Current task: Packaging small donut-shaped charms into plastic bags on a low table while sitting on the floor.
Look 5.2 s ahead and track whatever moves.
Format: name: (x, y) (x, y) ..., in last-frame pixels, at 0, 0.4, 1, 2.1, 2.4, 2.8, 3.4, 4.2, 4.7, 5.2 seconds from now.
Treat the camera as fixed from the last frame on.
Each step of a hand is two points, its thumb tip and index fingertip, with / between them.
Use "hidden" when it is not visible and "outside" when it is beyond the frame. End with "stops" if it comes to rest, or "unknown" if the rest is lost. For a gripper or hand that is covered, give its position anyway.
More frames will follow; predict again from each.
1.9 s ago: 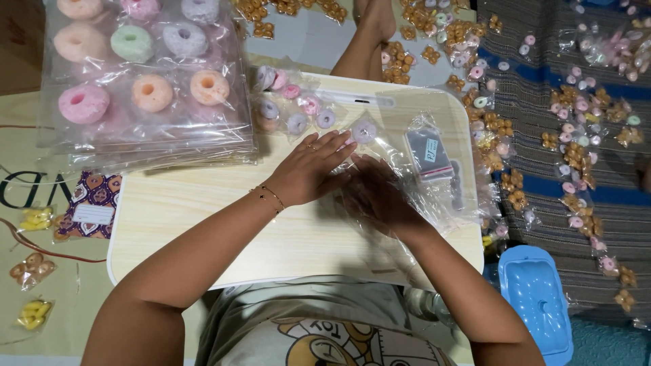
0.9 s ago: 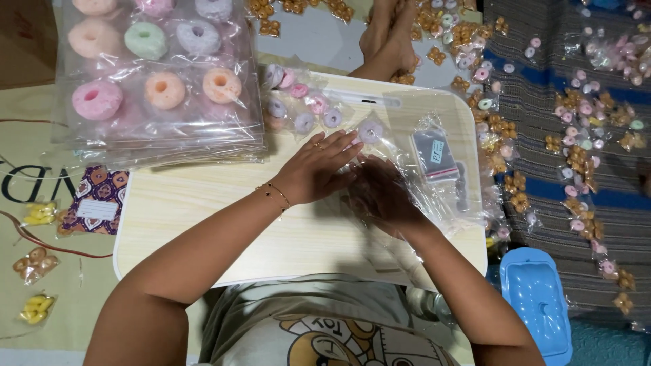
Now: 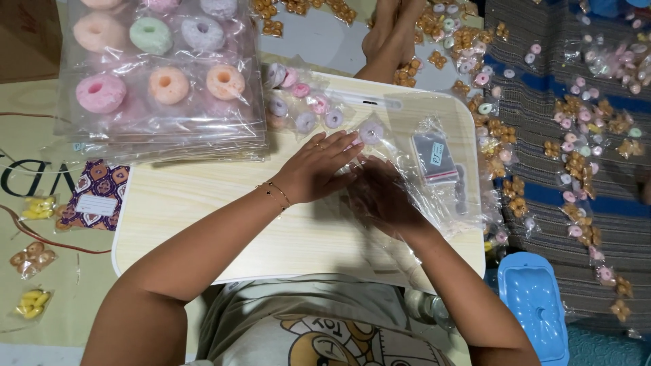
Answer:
large clear plastic bag: (392, 188) (393, 187) (391, 188) (394, 193) (394, 194) (393, 195) (391, 194) (399, 212) stops
left hand: (352, 177)/(362, 145) (354, 177)/(363, 145) (352, 178)/(361, 145) (355, 179)/(364, 147) (355, 180)/(365, 148) (353, 180)/(365, 147) (347, 180)/(365, 155) (331, 260)/(342, 241) (331, 243)/(338, 228) (384, 281)/(395, 271)
right hand: (356, 183)/(350, 170) (359, 194)/(355, 172) (357, 191)/(348, 168) (348, 205)/(350, 172) (347, 213)/(351, 172) (352, 213)/(353, 172) (358, 228)/(362, 192) (468, 267)/(461, 236) (417, 225)/(399, 183) unknown

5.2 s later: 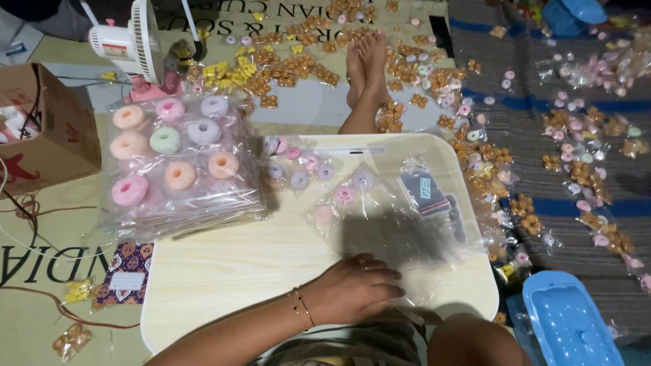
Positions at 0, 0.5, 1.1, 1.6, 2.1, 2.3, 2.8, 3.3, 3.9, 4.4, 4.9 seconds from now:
wrapped lavender donut charm: (270, 145) (270, 145) (280, 150) (311, 157) (390, 175) (387, 165) (385, 147) (393, 149) (368, 173) (367, 172) (360, 133)
left hand: (387, 301)/(395, 290) (388, 306)/(398, 296) (377, 307)/(390, 302) (381, 296)/(395, 285) (395, 179)/(388, 157) (378, 162)/(374, 150) (373, 163)/(369, 142) (375, 168)/(371, 147) (354, 150)/(357, 150) (358, 148)/(359, 147) (357, 161)/(360, 137)

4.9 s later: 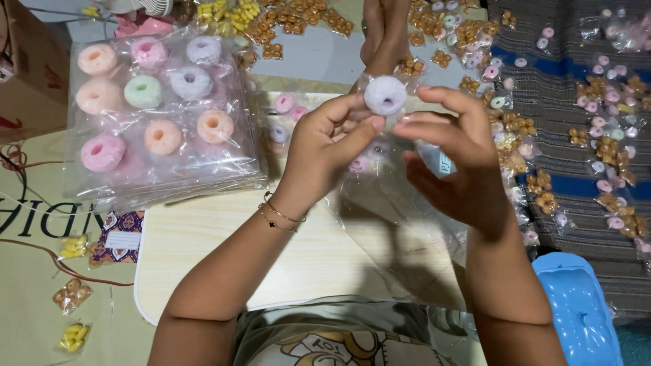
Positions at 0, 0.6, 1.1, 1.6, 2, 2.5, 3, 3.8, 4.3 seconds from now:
large clear plastic bag: (393, 208) (393, 208) (393, 208) (393, 208) (393, 208) (384, 190) (378, 188) (377, 192) (385, 194)
wrapped lavender donut charm: (386, 96) (457, 116) (457, 228) (437, 237) (440, 242) (446, 280) (398, 241) (392, 253) (397, 238)
left hand: (377, 130)/(382, 101) (415, 222)/(410, 181) (384, 261)/(403, 231) (389, 260)/(400, 225) (390, 250)/(403, 223) (389, 238)/(407, 219) (389, 241)/(408, 225) (384, 249)/(403, 225) (366, 226)/(373, 199)
right hand: (402, 156)/(402, 127) (485, 121)/(489, 110) (455, 237)/(466, 216) (445, 226)/(444, 218) (423, 241)/(435, 221) (420, 279)/(445, 279) (393, 263)/(393, 244) (387, 259)/(396, 228) (391, 254)/(398, 237)

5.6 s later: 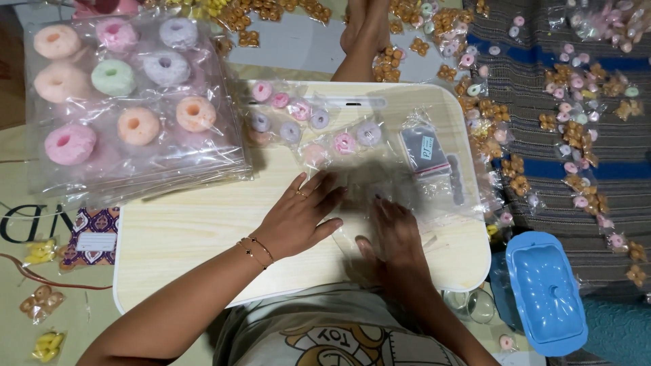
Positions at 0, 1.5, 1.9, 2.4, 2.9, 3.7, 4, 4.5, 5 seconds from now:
wrapped lavender donut charm: (378, 199) (381, 147) stops
wrapped lavender donut charm: (319, 119) (319, 119) (319, 119) (319, 119) (319, 119) (319, 119) (320, 120) (352, 198) (336, 196)
left hand: (341, 222)/(341, 194) (340, 221)/(337, 194) (341, 222)/(337, 195) (340, 224)/(340, 191) (339, 222)/(338, 186) (341, 229)/(341, 193) (341, 228)/(340, 195) (346, 231)/(339, 202) (330, 209)/(319, 208)
right hand: (354, 239)/(372, 200) (361, 204)/(375, 162) (360, 204)/(374, 167) (355, 225)/(376, 183) (406, 278)/(389, 256) (339, 109)/(334, 98) (337, 114)/(337, 114) (380, 193)/(374, 192) (356, 185)/(350, 184)

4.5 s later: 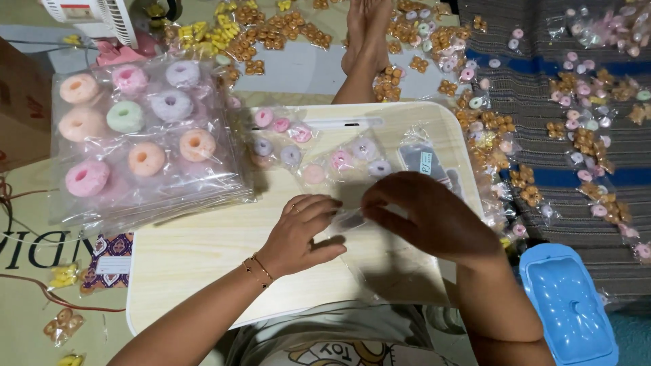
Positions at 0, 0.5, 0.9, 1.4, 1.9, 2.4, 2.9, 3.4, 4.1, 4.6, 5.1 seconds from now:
wrapped lavender donut charm: (346, 219) (334, 215) (337, 215) (341, 222) (342, 224) (341, 232) (336, 200) (336, 200) (316, 198) (321, 201) (325, 196)
left hand: (349, 249)/(341, 220) (332, 228)/(322, 227) (326, 217)/(315, 232) (329, 221)/(324, 228) (323, 215)/(322, 229) (328, 221)/(321, 235) (313, 210)/(320, 215) (315, 208)/(318, 219) (327, 223)/(312, 190) (322, 211)/(314, 220) (321, 210)/(321, 224)
right hand: (375, 211)/(370, 210) (354, 204)/(349, 203) (355, 198)/(351, 198) (347, 208)/(342, 202) (359, 208)/(358, 208) (348, 208)/(350, 208) (346, 223)/(344, 213) (350, 221)/(352, 221) (327, 229)/(338, 224) (332, 190)/(327, 182) (338, 179)/(334, 184)

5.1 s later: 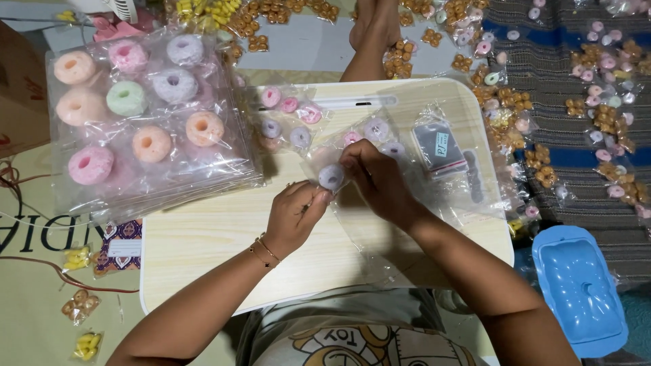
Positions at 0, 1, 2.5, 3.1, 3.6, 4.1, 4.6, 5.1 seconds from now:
large clear plastic bag: (381, 193) (381, 193) (380, 181) (378, 183) (381, 184) (374, 178) stops
wrapped lavender donut charm: (331, 177) (467, 246) (390, 241) (353, 177) (357, 182) (360, 161) stops
left hand: (326, 191)/(326, 205) (384, 266)/(387, 217) (388, 247)/(401, 216) (395, 260)/(404, 215) (344, 183)/(343, 150) (344, 187)/(350, 156) stops
right hand: (344, 160)/(340, 165) (487, 235)/(480, 230) (389, 243)/(392, 227) (361, 229)/(361, 189) (359, 197)/(350, 178) (362, 198)/(362, 165) (360, 195)/(370, 159) (360, 198)/(364, 164)

